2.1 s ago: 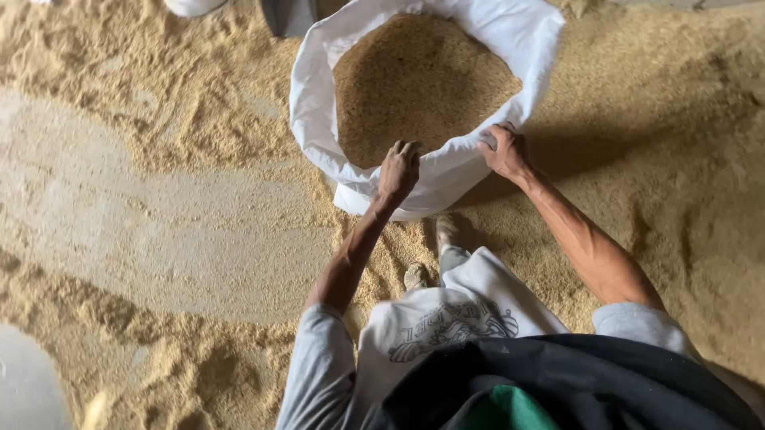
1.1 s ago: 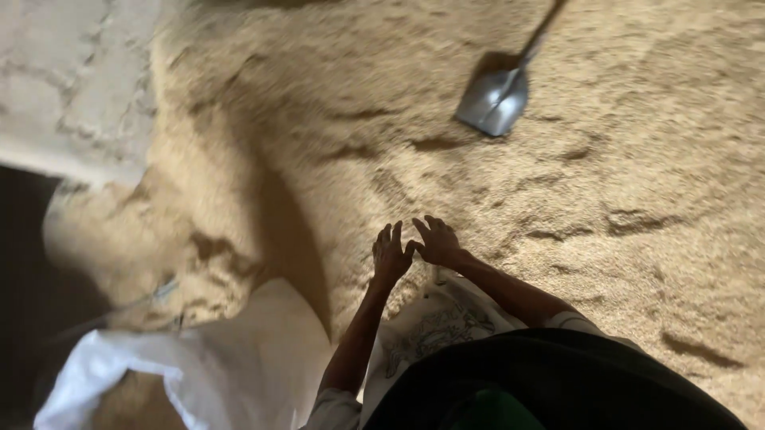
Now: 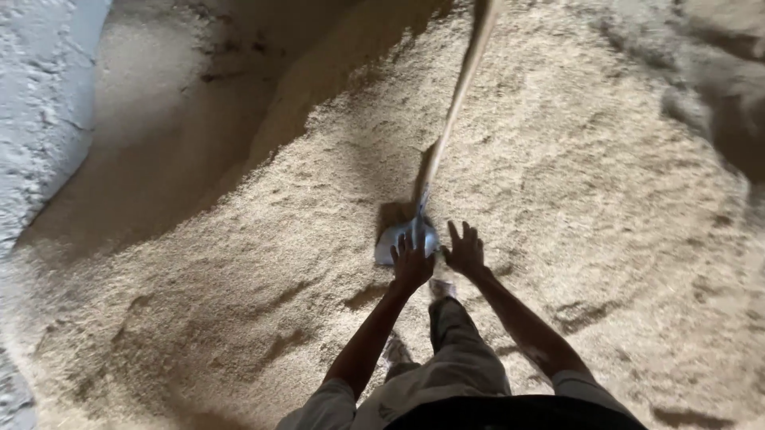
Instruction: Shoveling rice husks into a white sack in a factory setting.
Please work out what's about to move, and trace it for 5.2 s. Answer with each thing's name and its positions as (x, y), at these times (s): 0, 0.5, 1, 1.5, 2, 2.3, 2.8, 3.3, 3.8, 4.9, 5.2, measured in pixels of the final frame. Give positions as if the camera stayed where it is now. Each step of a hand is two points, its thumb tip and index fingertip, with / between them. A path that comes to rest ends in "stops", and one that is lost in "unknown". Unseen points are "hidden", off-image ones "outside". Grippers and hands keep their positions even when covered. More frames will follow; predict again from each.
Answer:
metal shovel with wooden handle: (434, 161) (434, 161) (460, 170) (457, 192) (458, 224) (473, 278) (470, 353) (468, 350) (517, 348) (532, 230) (550, 187)
left hand: (436, 256)/(422, 228) (462, 182)/(440, 155) (463, 198)/(441, 185) (469, 225)/(447, 211) (513, 225)/(501, 199) (516, 323)/(514, 302) (502, 427)/(502, 400) (481, 377)/(488, 380) (547, 364)/(541, 365) (568, 238)/(562, 240) (578, 191)/(572, 196)
right hand: (440, 248)/(449, 220) (472, 124)/(493, 108) (485, 69)/(501, 64) (460, 151)/(467, 158) (493, 222)/(492, 229) (504, 301)/(500, 309) (506, 400)/(497, 412) (496, 429)/outside outside (578, 314)/(583, 311) (596, 262)/(598, 262)

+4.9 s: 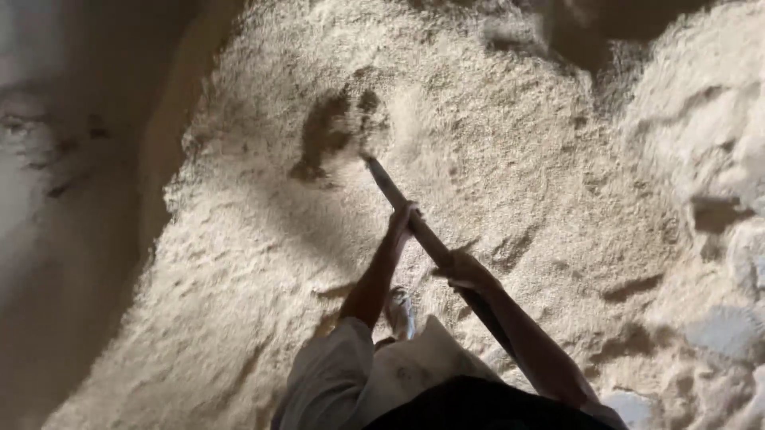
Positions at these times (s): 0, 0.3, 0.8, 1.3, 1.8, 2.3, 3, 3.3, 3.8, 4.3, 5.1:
metal shovel with wooden handle: (397, 199) (397, 145) (379, 107) (335, 158) (244, 312) outside outside (246, 266) (397, 116) (333, 85) (245, 121)
left hand: (421, 197)/(421, 200) (415, 146)/(415, 153) (400, 105)/(401, 109) (355, 141)/(357, 145) (251, 276)/(258, 272) (228, 429)/(236, 417) (193, 405)/(198, 395) (256, 241)/(264, 239) (418, 102)/(424, 103) (347, 66)/(350, 67) (258, 103)/(263, 108)
right hand: (431, 274)/(443, 267) (430, 217)/(440, 213) (439, 167)/(446, 162) (432, 172)/(431, 160) (357, 261)/(356, 245) (312, 337)/(295, 324) (307, 313)/(260, 305) (356, 237)/(347, 211) (459, 172)/(470, 169) (396, 86)/(404, 76) (300, 67)/(303, 65)

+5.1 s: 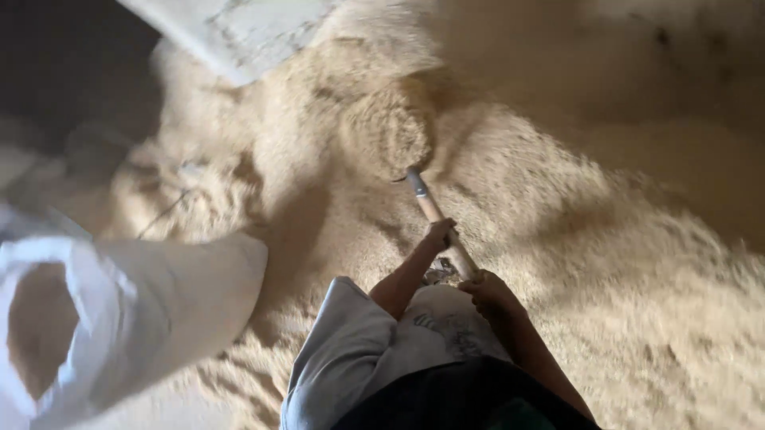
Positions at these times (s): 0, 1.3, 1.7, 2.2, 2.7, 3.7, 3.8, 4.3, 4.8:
metal shovel with wooden handle: (432, 210) (25, 166) (22, 189) (274, 140) (490, 298) (460, 190) (459, 188) (429, 171) (295, 189)
left hand: (459, 216)/(455, 219) (80, 144)/(90, 146) (56, 164)/(62, 166) (300, 141)/(306, 146) (510, 318)/(510, 321) (482, 202)/(479, 206) (480, 196)/(478, 201) (459, 180)/(455, 184) (332, 180)/(336, 187)
right hand: (459, 286)/(467, 285) (114, 188)/(133, 173) (142, 175)/(115, 147) (330, 219)/(356, 201) (466, 368)/(475, 377) (480, 250)/(490, 250) (480, 251)/(493, 245) (473, 241)/(480, 232) (356, 248)/(368, 238)

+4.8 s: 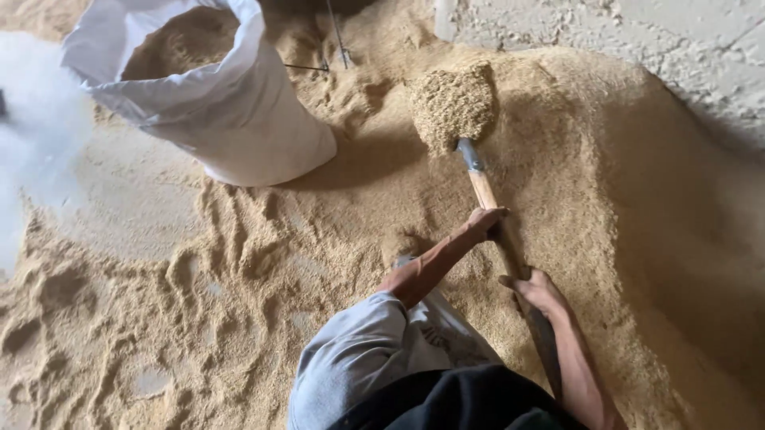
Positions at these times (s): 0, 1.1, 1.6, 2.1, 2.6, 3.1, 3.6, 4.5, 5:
metal shovel with wooden handle: (483, 189) outside outside (434, 98) (507, 351) (570, 381) (580, 312) (544, 234) (473, 173)
left hand: (508, 208)/(503, 216) outside/(301, 17) outside (448, 107)/(447, 115) (535, 393)/(531, 398) (576, 421)/(571, 422) (586, 341)/(581, 345) (568, 261)/(564, 266) (505, 187)/(501, 195)
right hand: (501, 279)/(510, 280) (306, 37)/(324, 43) outside (469, 179)/(483, 179) (497, 412)/(493, 422) outside (567, 361)/(570, 369) (553, 314)/(555, 317) (494, 251)/(499, 254)

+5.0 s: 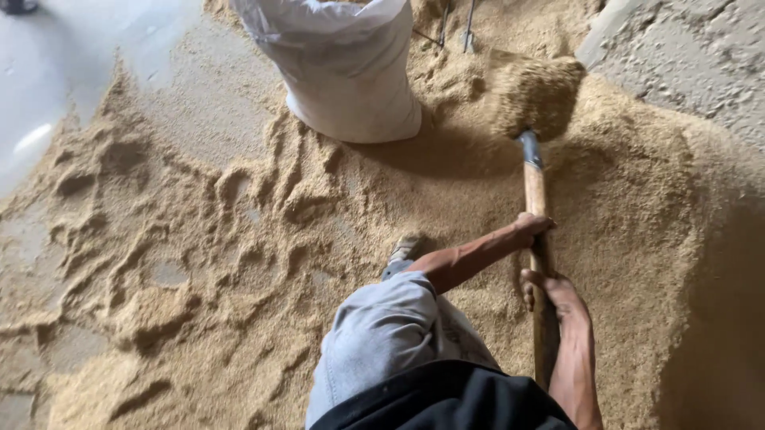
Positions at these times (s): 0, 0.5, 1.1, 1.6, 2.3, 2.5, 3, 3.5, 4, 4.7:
metal shovel with wooden handle: (535, 191) (481, 49) (398, 10) (519, 16) (498, 405) (479, 417) (486, 388) (550, 294) (556, 255) (542, 49)
left hand: (561, 217)/(554, 223) (510, 87)/(507, 95) (435, 29)/(436, 38) (545, 52)/(542, 62) outside outside (479, 416)/(473, 417) (540, 320)/(533, 324) (559, 289)/(554, 293) (566, 78)/(565, 85)
right hand: (525, 275)/(528, 279) (494, 141)/(499, 145) (449, 90)/(464, 74) (516, 138)/(535, 133) outside outside outside (520, 327)/(516, 340) (541, 316)/(536, 318) (559, 143)/(565, 143)

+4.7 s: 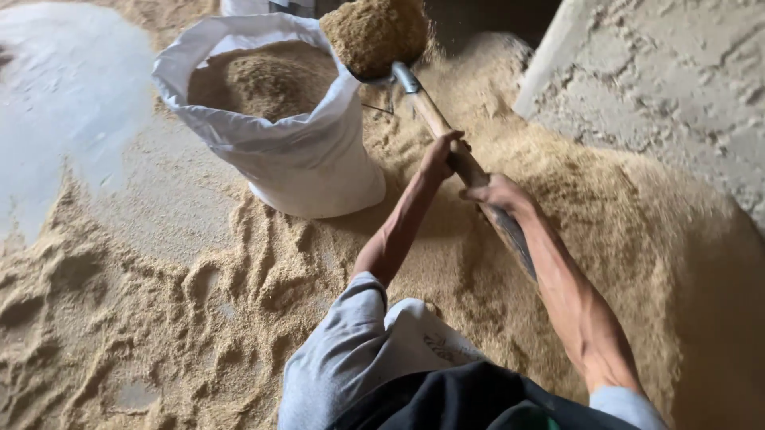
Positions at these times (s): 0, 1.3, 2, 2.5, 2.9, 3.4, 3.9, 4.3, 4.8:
metal shovel with wooden handle: (430, 113) (551, 376) outside (577, 385) (574, 355) (606, 284) (536, 139) (444, 71) (458, 29)
left hand: (462, 131)/(464, 137) (562, 410)/(557, 415) outside (577, 415)/(574, 417) (575, 386)/(571, 386) (620, 311)/(617, 314) (561, 158)/(559, 162) (470, 75)/(469, 85) (493, 40)/(489, 43)
right hand: (465, 197)/(473, 194) outside outside outside (553, 410)/(557, 420) (619, 362)/(614, 358) (572, 215)/(575, 217) (487, 127)/(498, 121) (517, 103)/(528, 73)

